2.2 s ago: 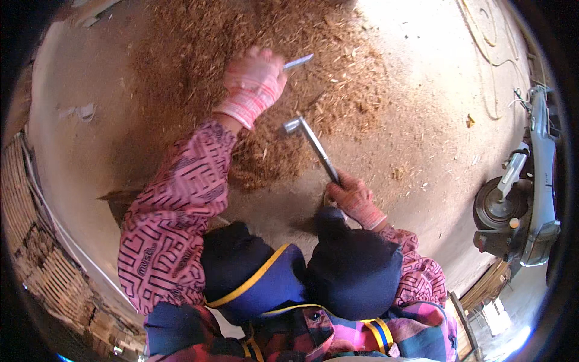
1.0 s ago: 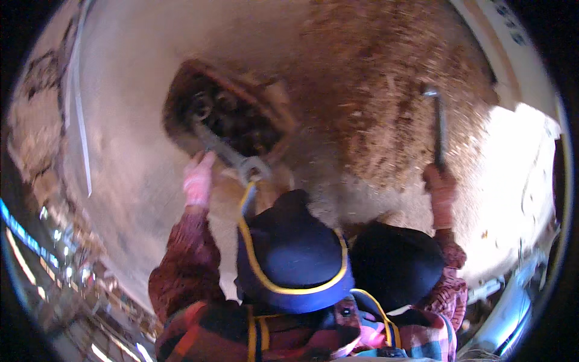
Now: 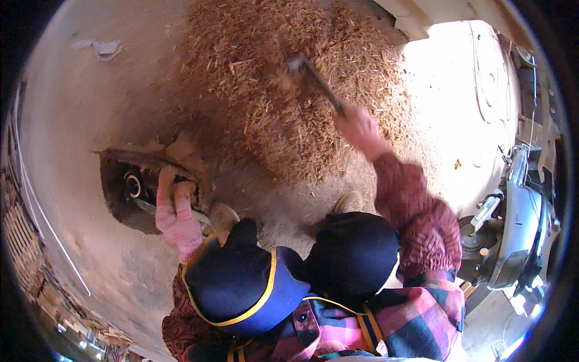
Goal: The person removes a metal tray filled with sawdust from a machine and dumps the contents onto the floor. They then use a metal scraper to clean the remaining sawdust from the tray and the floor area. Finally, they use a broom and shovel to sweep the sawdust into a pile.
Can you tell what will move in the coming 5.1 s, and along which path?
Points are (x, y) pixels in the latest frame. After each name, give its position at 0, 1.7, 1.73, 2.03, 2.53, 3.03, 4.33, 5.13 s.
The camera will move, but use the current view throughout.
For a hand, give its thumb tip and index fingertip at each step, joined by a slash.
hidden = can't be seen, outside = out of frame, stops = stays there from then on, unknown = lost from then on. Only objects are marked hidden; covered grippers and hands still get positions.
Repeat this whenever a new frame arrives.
L-shaped metal socket wrench: (319, 81) (145, 219) (144, 222) (141, 212) (141, 212) (141, 212) hidden hidden
pile of sawdust and wood shavings: (294, 86) (281, 64) (274, 68) (289, 63) stops
left hand: (178, 189)/(165, 175) (140, 211)/(137, 210) (140, 210)/(134, 209) (172, 234)/(162, 229) (195, 237)/(176, 225) (198, 244)/(187, 233) unknown
right hand: (335, 114)/(336, 101) (241, 191)/(235, 164) (252, 174)/(247, 149) (318, 164)/(309, 145) (291, 158)/(281, 140) (312, 147)/(303, 129) unknown

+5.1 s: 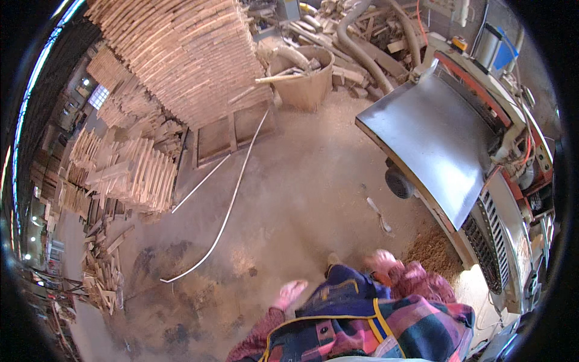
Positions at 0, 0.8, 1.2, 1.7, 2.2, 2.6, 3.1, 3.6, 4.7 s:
straw broom: (288, 77) (288, 77) (288, 77) (301, 66) (301, 43) (298, 39) (307, 47) (302, 56) (387, 209)
wooden-handled shovel: hidden (278, 99) (278, 99) (286, 103) (286, 95) (274, 85) (262, 89) (254, 96) (331, 143)
crumpled clear plastic wrap: hidden (321, 71) (321, 71) (321, 71) (309, 62) (306, 53) (313, 40) hidden hidden
left hand: (308, 285)/(306, 281) (251, 98)/(250, 99) (244, 91)/(242, 95) (264, 94)/(258, 93) (266, 84)/(265, 85) (253, 74)/(252, 76) (236, 81)/(235, 83) (226, 87)/(228, 89) (322, 119)/(323, 128)
right hand: (376, 266)/(371, 262) (287, 98)/(286, 102) (281, 83)/(281, 86) (292, 68)/(291, 70) (306, 42)/(297, 46) (301, 42)/(292, 45) (302, 62)/(310, 61) (291, 65)/(297, 66) (338, 205)/(341, 212)

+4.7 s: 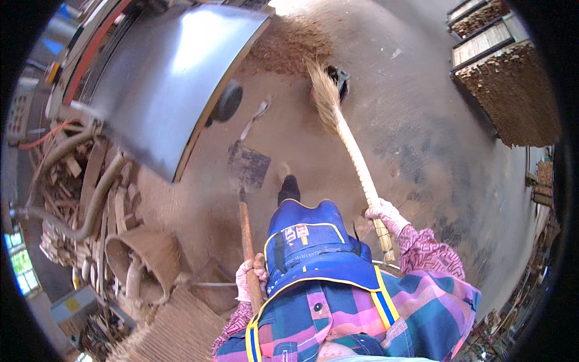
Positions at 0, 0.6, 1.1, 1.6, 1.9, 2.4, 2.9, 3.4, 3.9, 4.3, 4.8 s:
straw broom: (350, 145) (359, 45) (310, 65) (305, 45) (303, 36) (309, 29) (297, 58) (323, 34) (309, 58) (299, 102) (297, 56)
wooden-handled shovel: (245, 222) (259, 157) (269, 164) (269, 164) (275, 164) (280, 168) (278, 168) (263, 177) (261, 173) (260, 173) (260, 180)
pile of sawdust and wood shavings: (285, 47) (285, 47) (289, 33) (285, 33) (282, 38) (279, 30) (274, 44) (273, 58) (270, 52) (277, 83) (273, 75)
left hand: (249, 263)/(259, 257) (264, 151)/(278, 155) (278, 155)/(278, 164) (277, 152)/(276, 156) (284, 154)/(284, 157) (291, 163)/(291, 171) (293, 174)/(292, 181) (266, 184)/(265, 191) (259, 188)/(258, 193) (255, 193)/(254, 196) (257, 204)/(256, 209)
right hand: (368, 213)/(368, 205) (361, 70)/(370, 64) (317, 82)/(327, 77) (334, 22)/(342, 23) (309, 48)/(311, 39) (331, 39)/(326, 31) (323, 68)/(316, 60) (324, 49)/(332, 40) (339, 74)/(334, 62) (304, 127)/(314, 115) (301, 71)/(302, 61)

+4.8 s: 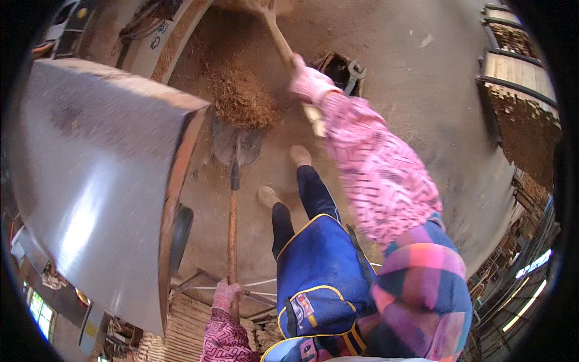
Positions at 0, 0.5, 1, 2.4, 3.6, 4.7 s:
straw broom: (284, 50) (304, 116) (276, 160) (280, 192) (230, 165) (231, 148)
wooden-handled shovel: (233, 201) (233, 206) (230, 205) (235, 233) (256, 234) (252, 238)
pile of sawdust and wood shavings: (240, 95) (245, 107) (243, 130) (239, 175) (217, 194) (215, 199)
left hand: (240, 286)/(239, 283) (241, 285)/(240, 285) (234, 275)/(231, 273) (238, 301)/(236, 297) (291, 288)/(290, 286) (286, 286)/(286, 284)
right hand: (291, 91)/(292, 64) (363, 156)/(341, 120) (293, 209)/(297, 177) (298, 246)/(306, 211) (260, 179)/(238, 155) (260, 176)/(245, 149)

